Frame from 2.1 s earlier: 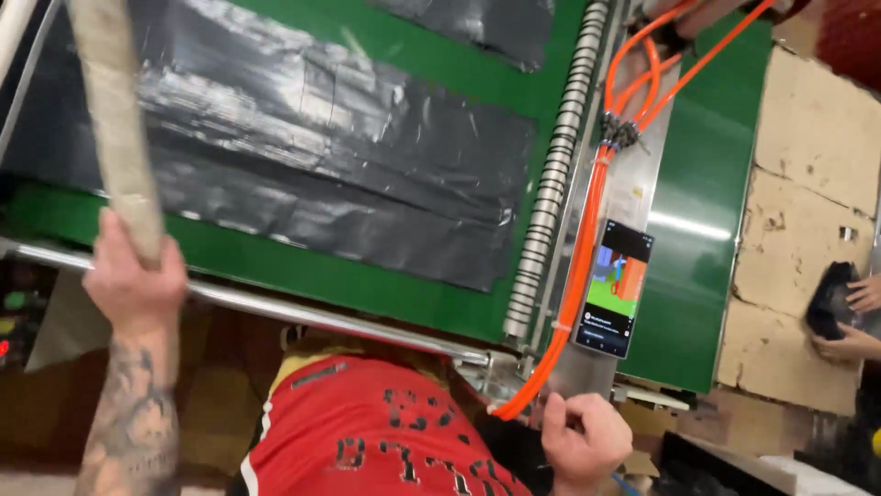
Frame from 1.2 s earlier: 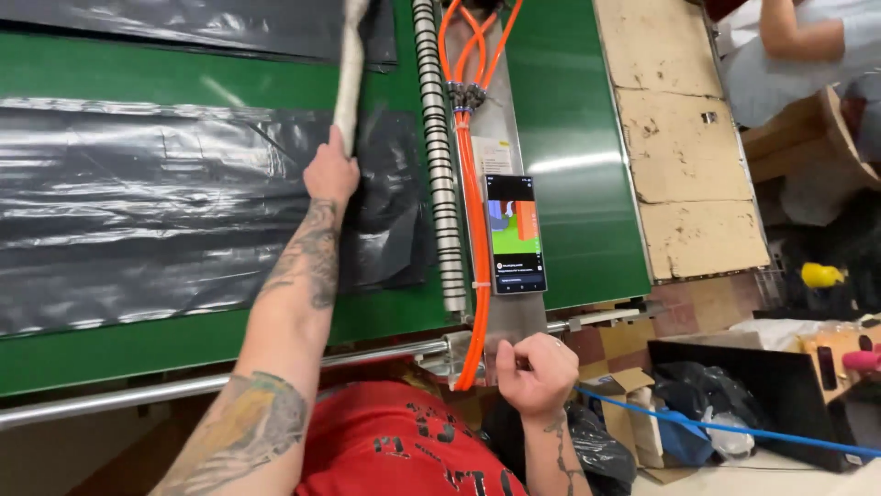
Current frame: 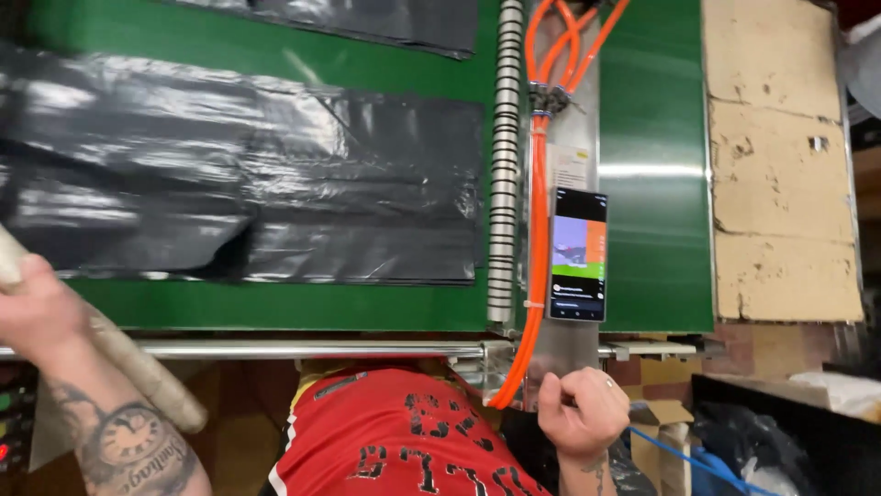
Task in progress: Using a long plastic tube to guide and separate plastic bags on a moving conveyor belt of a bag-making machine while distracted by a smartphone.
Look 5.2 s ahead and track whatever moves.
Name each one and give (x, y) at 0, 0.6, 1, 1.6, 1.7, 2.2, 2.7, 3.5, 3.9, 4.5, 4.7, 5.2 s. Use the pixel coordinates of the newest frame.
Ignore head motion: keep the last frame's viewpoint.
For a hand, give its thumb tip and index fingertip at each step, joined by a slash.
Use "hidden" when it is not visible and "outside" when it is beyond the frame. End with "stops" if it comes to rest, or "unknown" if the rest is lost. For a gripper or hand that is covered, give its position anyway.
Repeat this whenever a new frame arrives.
long white plastic tube: (8, 259) (424, 115) (360, 121) (28, 269) (31, 238) (424, 132) (275, 146) (66, 227) (82, 217) (85, 220) (80, 222) (64, 228)
left hand: (33, 252)/(27, 272) (425, 158)/(410, 120) (365, 126)/(365, 131) (69, 275)/(21, 275) (72, 237)/(25, 236) (420, 166)/(403, 131) (283, 165)/(278, 145) (107, 235)/(26, 224) (120, 232)/(47, 213) (121, 232)/(51, 211) (115, 234)/(45, 214) (96, 236)/(23, 219)

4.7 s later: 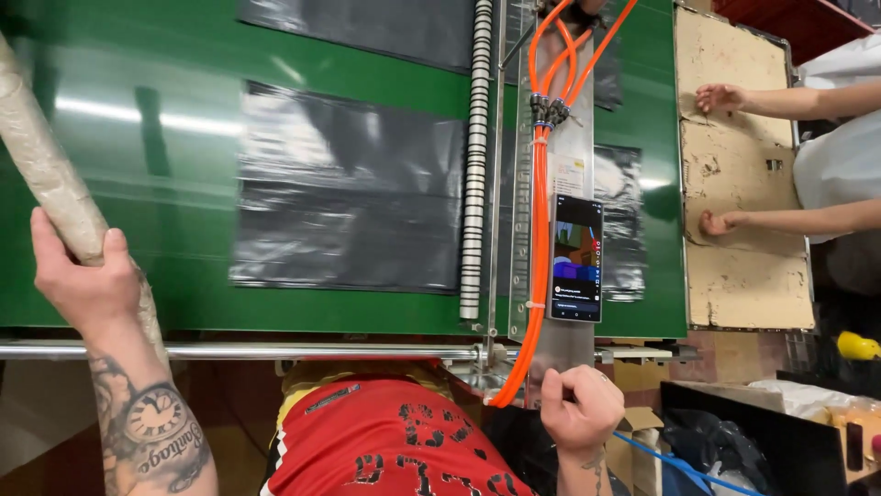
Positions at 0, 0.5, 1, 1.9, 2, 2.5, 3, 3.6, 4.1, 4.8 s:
long white plastic tube: (74, 218) (57, 224) (219, 171) (385, 116) (308, 111) (98, 213) (55, 267) (396, 129) (338, 140) (11, 185)
left hand: (111, 231)/(37, 209) (90, 233)/(13, 213) unknown
right hand: (555, 369)/(558, 399) (557, 370)/(563, 396) (570, 362)/(571, 389) (570, 343)/(570, 372) (569, 354)/(570, 380) (564, 366)/(568, 394) (581, 379)/(565, 373) (583, 358)/(569, 372) (578, 376)/(559, 383) (575, 377)/(559, 389)

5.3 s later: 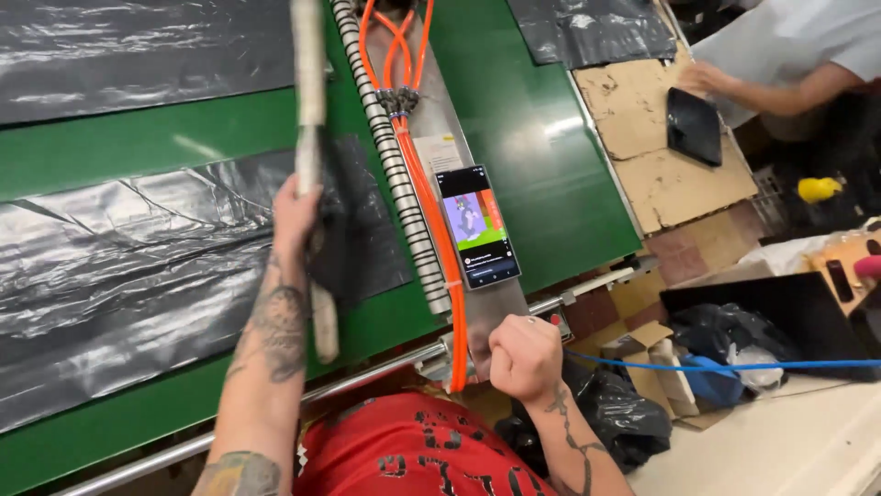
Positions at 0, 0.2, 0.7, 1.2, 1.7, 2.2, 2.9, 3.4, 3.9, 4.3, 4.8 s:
long white plastic tube: (308, 168) (310, 174) (63, 379) outside (296, 192) outside outside (300, 196) outside outside (165, 302)
left hand: (321, 184)/(306, 171) (312, 181)/(310, 175) (109, 435)/(52, 416) outside (302, 195)/(293, 183) (46, 398)/outside (66, 362)/outside (262, 213)/(245, 199) (72, 400)/outside (47, 426)/outside (202, 346)/(151, 330)
right hand: (508, 333)/(499, 356) (503, 332)/(495, 354) (512, 299)/(536, 222) (385, 331)/(341, 296) (332, 337)/(331, 303) (320, 374)/(317, 345) (318, 361)/(308, 336) (339, 351)/(340, 344) (341, 349)/(337, 347) (341, 345)/(339, 345) (325, 360)/(327, 345)

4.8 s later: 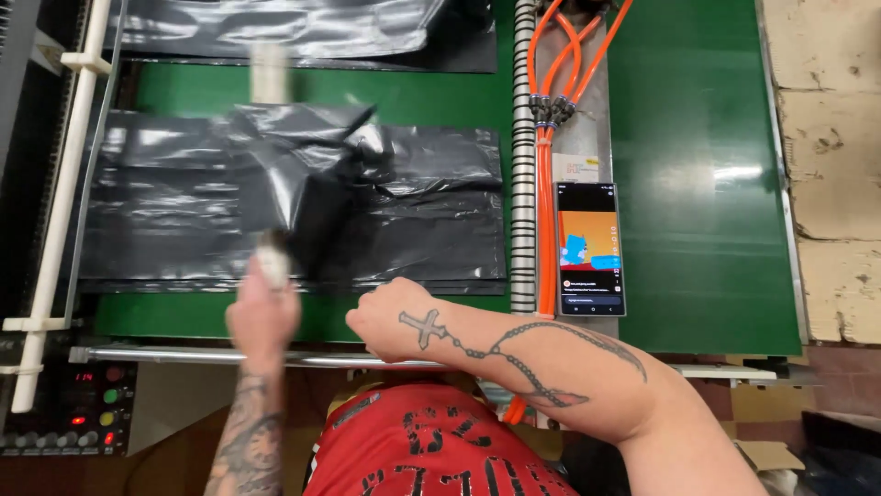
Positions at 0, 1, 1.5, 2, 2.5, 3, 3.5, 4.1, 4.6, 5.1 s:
long white plastic tube: (273, 241) (165, 248) (170, 254) (369, 261) (203, 239) (136, 256) (407, 171) (360, 90) (129, 125) (376, 151)
left hand: (287, 287)/(255, 260) (200, 284)/(149, 272) (206, 286)/(161, 272) (358, 298)/(352, 261) (224, 279)/(184, 254) (177, 283)/(125, 274) (405, 189)/(398, 167) (368, 116)/(354, 102) (158, 157)/(122, 132) (371, 163)/(367, 146)
right hand: (371, 343)/(379, 329) (388, 330)/(390, 336) (381, 326)/(388, 324) (383, 332)/(385, 326) (385, 330)/(388, 329) (384, 333)/(384, 326) (389, 357)/(395, 352) (388, 352)/(388, 353) (385, 344)/(403, 348) (381, 362)/(397, 371)

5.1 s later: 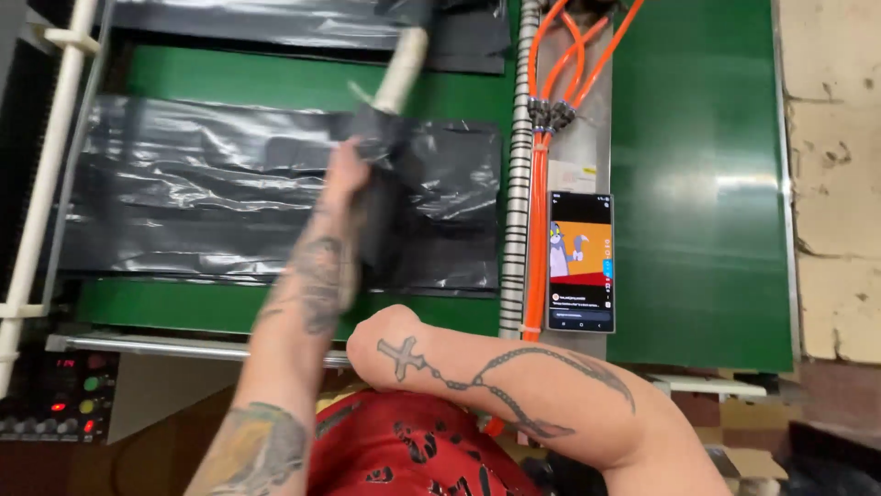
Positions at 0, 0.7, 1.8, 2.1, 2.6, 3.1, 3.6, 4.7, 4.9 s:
long white plastic tube: (374, 145) (216, 187) (431, 158) (384, 166) (149, 243) (143, 248) (159, 244) (172, 238) (170, 240)
left hand: (369, 157)/(365, 139) (235, 217)/(202, 190) (436, 163)/(430, 150) (385, 172)/(384, 159) (182, 278)/(135, 262) (172, 275)/(125, 264) (184, 271)/(140, 257) (196, 270)/(154, 250) (194, 270)/(152, 250)
right hand: (367, 363)/(383, 373) (374, 358)/(387, 358) (379, 359)/(390, 363) (368, 359)/(381, 361) (394, 351)/(394, 360) (389, 353)/(388, 358) (386, 348)/(388, 358) (386, 351)/(389, 361) (379, 351)/(383, 358)

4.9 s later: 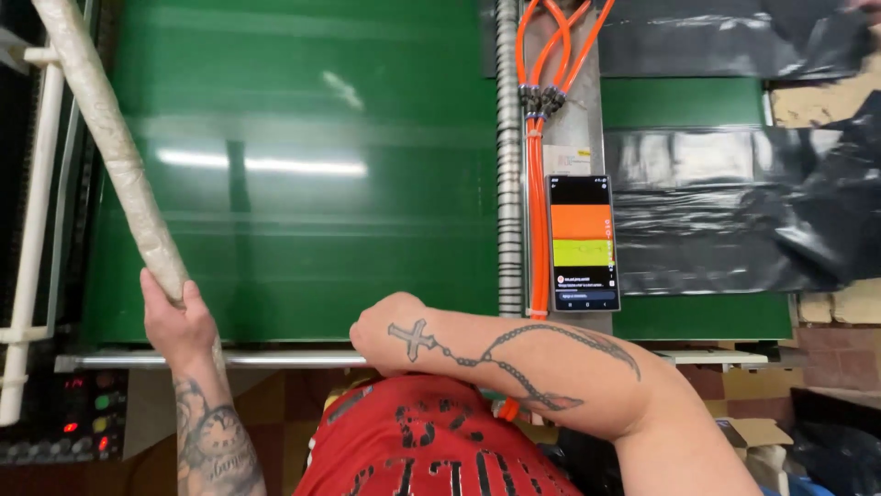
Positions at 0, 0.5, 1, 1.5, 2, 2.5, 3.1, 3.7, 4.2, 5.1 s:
long white plastic tube: (161, 256) (199, 164) (433, 143) (325, 215) (252, 304) (130, 311) (415, 159) (236, 251) (109, 270) (340, 190)
left hand: (188, 285)/(144, 267) (228, 188)/(195, 170) (447, 179)/(421, 142) (340, 254)/(311, 220) (280, 335)/(236, 322) (155, 321)/(110, 311) (391, 141)/(404, 141) (254, 293)/(222, 264) (151, 292)/(94, 292) (341, 223)/(324, 189)
right hand: (380, 351)/(385, 357) (377, 354)/(390, 360) (380, 344)/(390, 348) (382, 363)/(391, 357) (370, 367)/(370, 340) (379, 332)/(377, 339) (386, 328)/(393, 345) (383, 348)/(399, 358) (378, 369)/(385, 368) (390, 362)/(380, 375)

